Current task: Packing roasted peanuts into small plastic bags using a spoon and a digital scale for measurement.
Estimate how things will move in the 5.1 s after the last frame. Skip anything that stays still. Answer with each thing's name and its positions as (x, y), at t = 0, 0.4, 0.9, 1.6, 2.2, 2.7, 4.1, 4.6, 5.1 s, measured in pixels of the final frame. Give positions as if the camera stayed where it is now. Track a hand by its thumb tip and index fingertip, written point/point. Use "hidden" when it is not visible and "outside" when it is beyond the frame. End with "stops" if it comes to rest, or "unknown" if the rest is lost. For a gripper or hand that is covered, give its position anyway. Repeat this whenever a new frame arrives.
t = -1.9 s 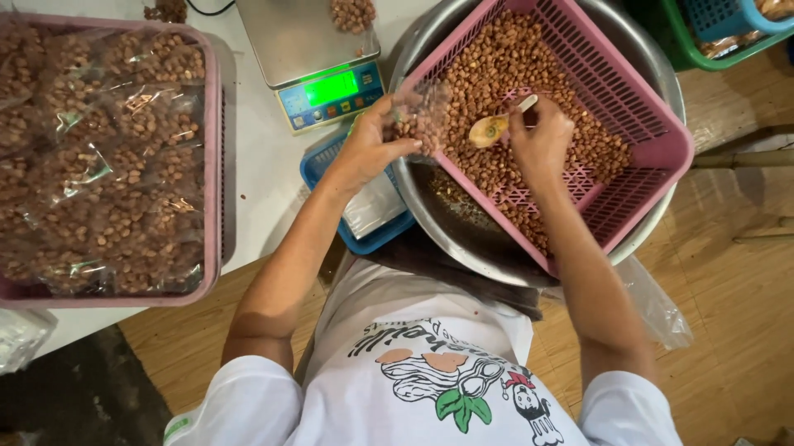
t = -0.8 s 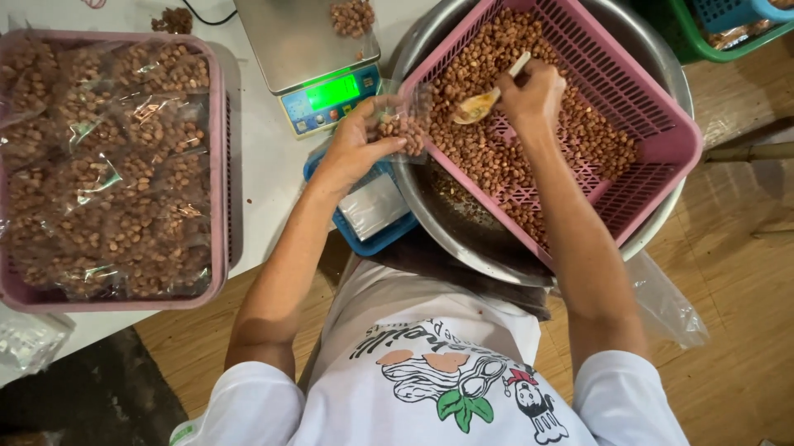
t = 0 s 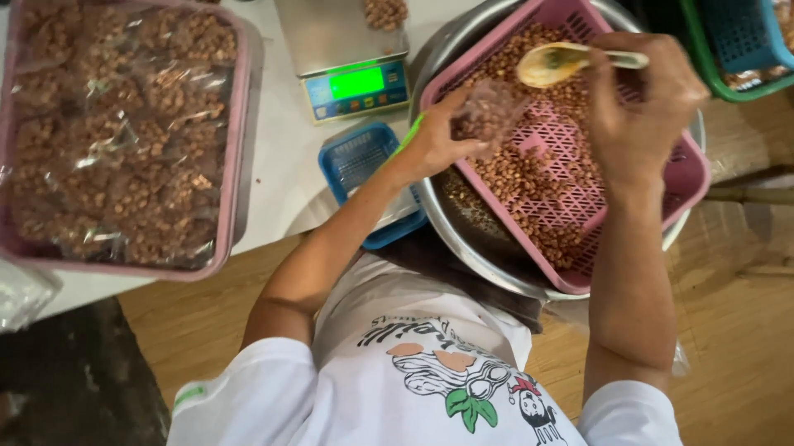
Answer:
cream plastic spoon: (573, 59) (580, 111) (559, 134) (539, 149) (522, 125) (587, 88) (575, 132) (576, 125) (601, 105)
small clear bag of peanuts: (486, 115) (161, 113) hidden hidden hidden hidden hidden hidden hidden
small clear bag of peanuts: (385, 14) (385, 14) (385, 14) (385, 14) (385, 14) (385, 14) (385, 14) (385, 14) (505, 132)
small clear bag of peanuts: hidden hidden hidden hidden (391, 152) (480, 118) hidden outside (316, 1)
left hand: (485, 148)/(490, 92) (192, 119)/(165, 78) (8, 208)/outside (381, 183)/(372, 178) (381, 153)/(377, 167) (480, 133)/(476, 131) outside outside (496, 154)/(515, 103)
right hand: (597, 46)/(603, 40) (606, 105)/(613, 99) (576, 122)/(582, 114) (544, 142)/(555, 146) (543, 110)/(544, 111) (612, 73)/(611, 71) (598, 124)/(599, 120) (597, 117)/(597, 113) (629, 95)/(634, 93)

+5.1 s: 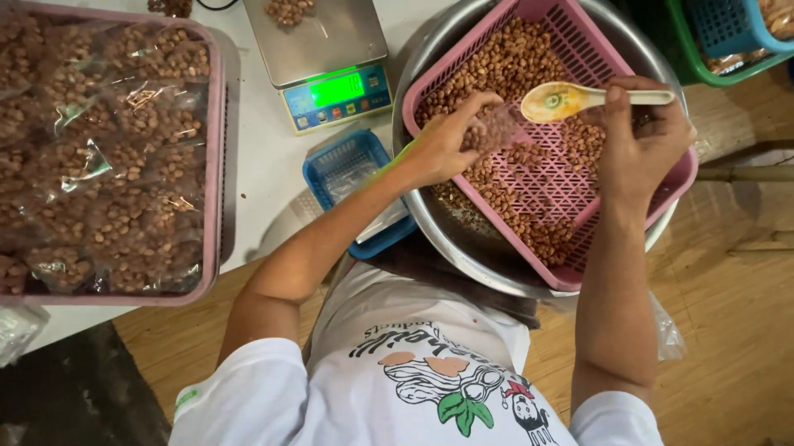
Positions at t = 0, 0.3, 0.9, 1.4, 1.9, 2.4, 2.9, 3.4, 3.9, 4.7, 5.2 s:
cream plastic spoon: (586, 98) (608, 91) (502, 113) (556, 163) (574, 107) (507, 110) (511, 118) (537, 126) (564, 92) (587, 100) (546, 140)
small clear bag of peanuts: (491, 129) (486, 115) (439, 148) (36, 144) hidden hidden hidden hidden hidden hidden hidden
small clear bag of peanuts: hidden hidden hidden hidden hidden hidden (369, 208) (441, 121) (479, 138) (498, 151) (332, 20)
left hand: (484, 152)/(500, 100) (467, 142)/(489, 80) (457, 171)/(457, 135) (61, 115)/(37, 118) (375, 194)/(365, 169) (374, 189)/(359, 174) (348, 184)/(340, 185) (430, 142)/(442, 131) (472, 152)/(469, 143) (500, 156)/(505, 136) (347, 26)/(340, 14)
right hand: (613, 86)/(618, 83) (633, 83)/(640, 77) (480, 149)/(482, 118) (532, 136)/(533, 123) (572, 111)/(581, 103) (504, 105)/(503, 104) (534, 108)/(531, 107) (562, 112)/(559, 112) (589, 78)/(589, 74) (616, 86)/(618, 81) (568, 134)/(568, 129)

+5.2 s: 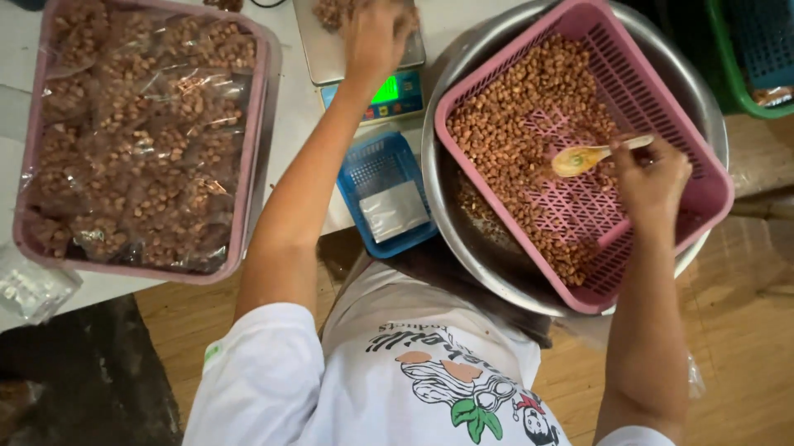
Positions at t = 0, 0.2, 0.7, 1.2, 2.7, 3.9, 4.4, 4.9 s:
cream plastic spoon: (595, 154) (591, 145) (602, 136) (630, 135) (550, 143) (595, 108) (631, 108) (611, 157)
small clear bag of peanuts: (331, 12) (356, 31) (436, 90) (527, 142) hidden hidden hidden hidden
small clear bag of peanuts: hidden hidden hidden hidden hidden (507, 137) (542, 150) hidden
left hand: (410, 28)/(406, 16) (355, 38)/outside (452, 104)/(442, 43) (497, 155)/(534, 110) (388, 191)/(380, 187) (517, 152)/(510, 140) (542, 158)/(554, 136) unknown
right hand: (619, 150)/(620, 144) (610, 146)/(612, 139) (628, 128)/(629, 125) (656, 127)/(662, 125) (557, 131)/(562, 135) (612, 96)/(613, 95) (662, 95)/(661, 91) (635, 149)/(636, 144)

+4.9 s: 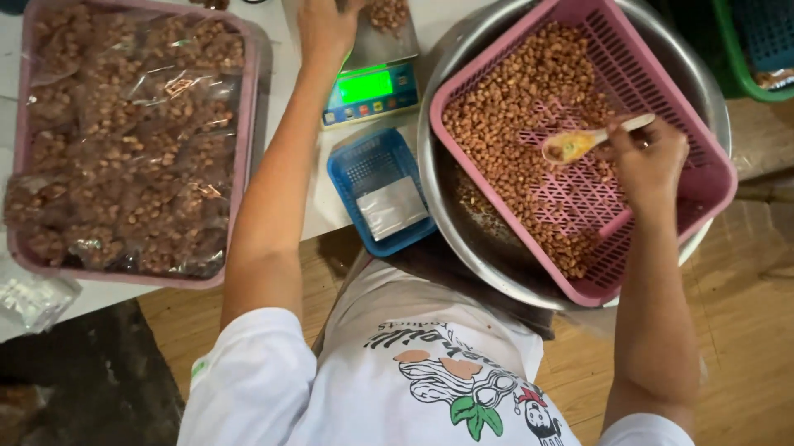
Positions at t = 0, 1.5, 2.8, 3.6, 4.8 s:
cream plastic spoon: (593, 138) (595, 111) (517, 119) (561, 107) (525, 140)
small clear bag of peanuts: (387, 14) (427, 131) hidden hidden hidden
small clear bag of peanuts: hidden hidden hidden (491, 144) (378, 28)
right hand: (616, 128)/(617, 123) (637, 105)/(647, 99) (514, 119)/(519, 122) (581, 91)/(582, 87) (547, 133)/(548, 130)

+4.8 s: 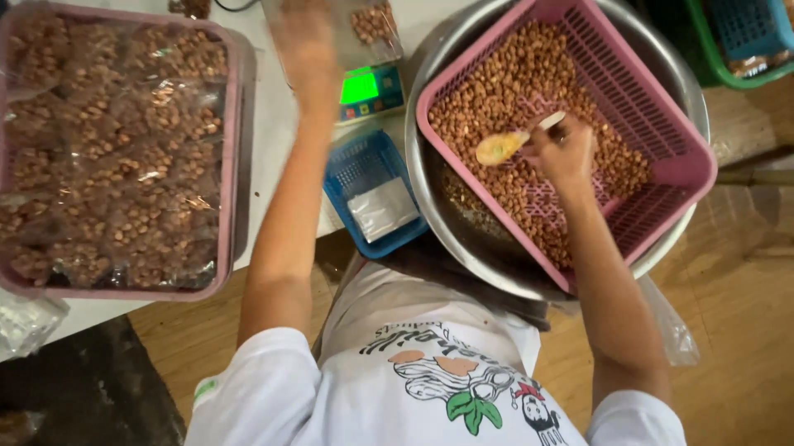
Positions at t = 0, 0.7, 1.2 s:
cream plastic spoon: (516, 139) (502, 140) (491, 136)
small clear bag of peanuts: hidden (401, 106) (416, 126)
left hand: (332, 48)/(328, 3) (412, 119)/(417, 90) (427, 148)/(421, 98)
right hand: (537, 132)/(538, 129) (519, 130)/(520, 128) (505, 126)/(503, 123)

